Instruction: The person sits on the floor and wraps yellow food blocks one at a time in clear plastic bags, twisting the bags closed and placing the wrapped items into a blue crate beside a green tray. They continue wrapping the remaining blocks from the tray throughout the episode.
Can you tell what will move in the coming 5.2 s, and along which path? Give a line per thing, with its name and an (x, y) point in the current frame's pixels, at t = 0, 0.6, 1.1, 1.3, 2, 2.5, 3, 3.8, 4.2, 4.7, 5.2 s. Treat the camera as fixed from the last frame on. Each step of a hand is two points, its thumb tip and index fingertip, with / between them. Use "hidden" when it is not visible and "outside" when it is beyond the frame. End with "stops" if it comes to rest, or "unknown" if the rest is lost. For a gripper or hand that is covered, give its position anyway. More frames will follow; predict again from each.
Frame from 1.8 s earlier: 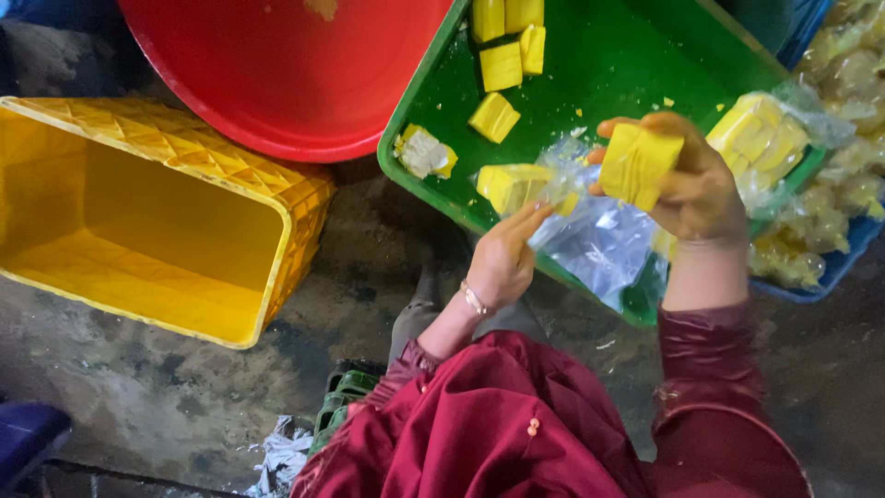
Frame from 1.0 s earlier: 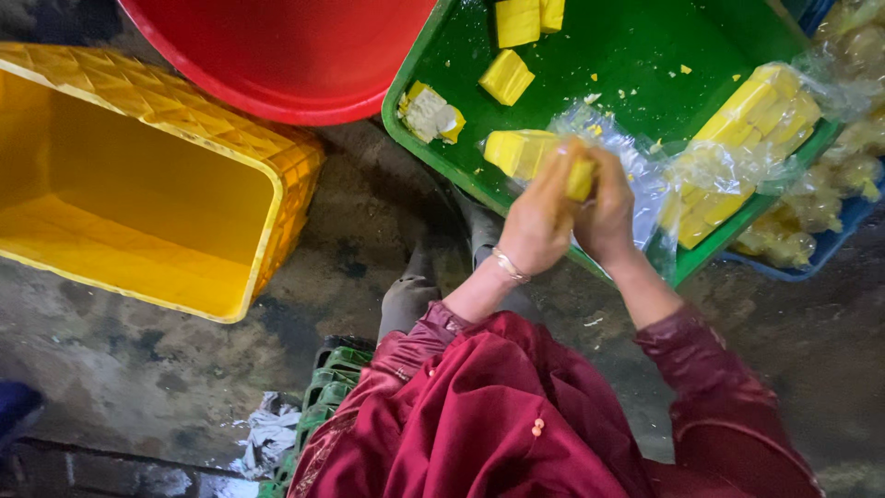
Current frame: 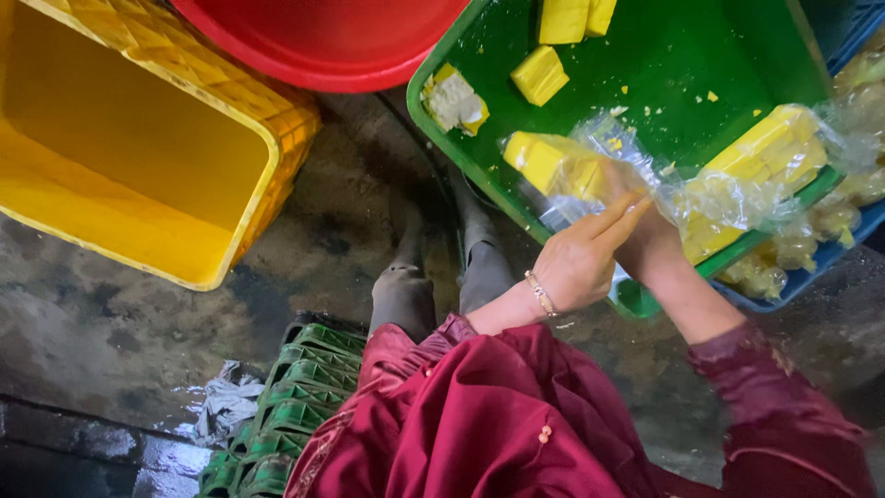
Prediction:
yellow food block: hidden outside outside outside (564, 167) hidden hidden hidden hidden hidden hidden
clear plastic bag of yellow blocks: (559, 167) (584, 144) (581, 130) (577, 127) (555, 164) (557, 170) (614, 182) (826, 188) (814, 139) (777, 126) (768, 125)
left hand: (603, 255)/(645, 199) (593, 238)/(638, 179) (593, 228)/(637, 167) (590, 223)/(632, 159) (546, 191)/(587, 127) (555, 183)/(607, 133) (554, 169)/(593, 158) (747, 156)/(790, 132) (832, 92)/(832, 78) (778, 83)/(772, 74) (719, 104)/(758, 37)
right hand: (604, 218)/(609, 178) outside outside outside (566, 191)/(565, 162) (569, 181)/(574, 182) (610, 209)/(639, 185) (779, 194)/(779, 195) (799, 135)/(831, 116) (712, 113)/(762, 47) (766, 87)/(772, 70)

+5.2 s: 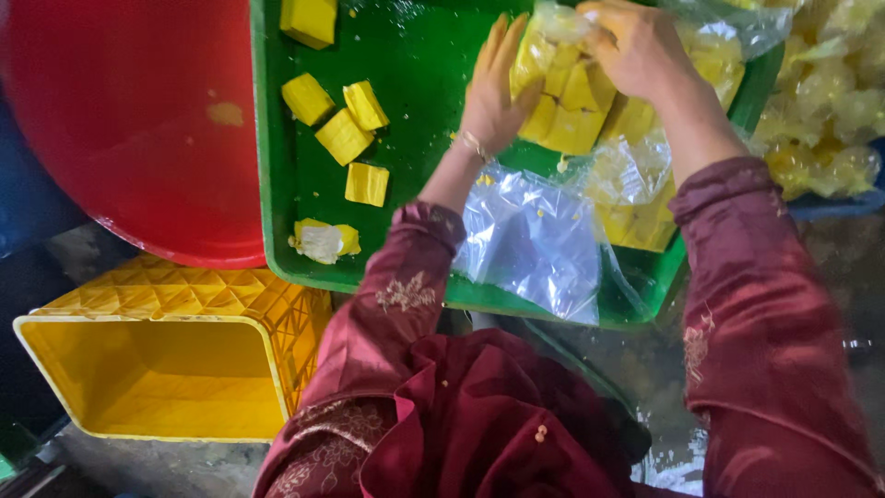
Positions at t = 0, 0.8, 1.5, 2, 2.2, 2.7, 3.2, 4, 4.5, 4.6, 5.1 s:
empty clear plastic bag: hidden (655, 178) (652, 156) (849, 233) outside outside (529, 451) (432, 366) (442, 322) (425, 323) (434, 348)
left hand: (547, 71)/outside (452, 206)/(435, 168) (341, 384)/(343, 361) (280, 356)/(285, 330) (352, 315)/(365, 278) (608, 455)/(651, 277) (391, 422)/(436, 266) (385, 358)/(391, 321) (419, 350)/(413, 320) (388, 315)/(390, 298) (382, 372)/(378, 360)
right hand: (582, 22)/(578, 1) (653, 223)/(670, 221) (622, 199)/(627, 201) outside unknown

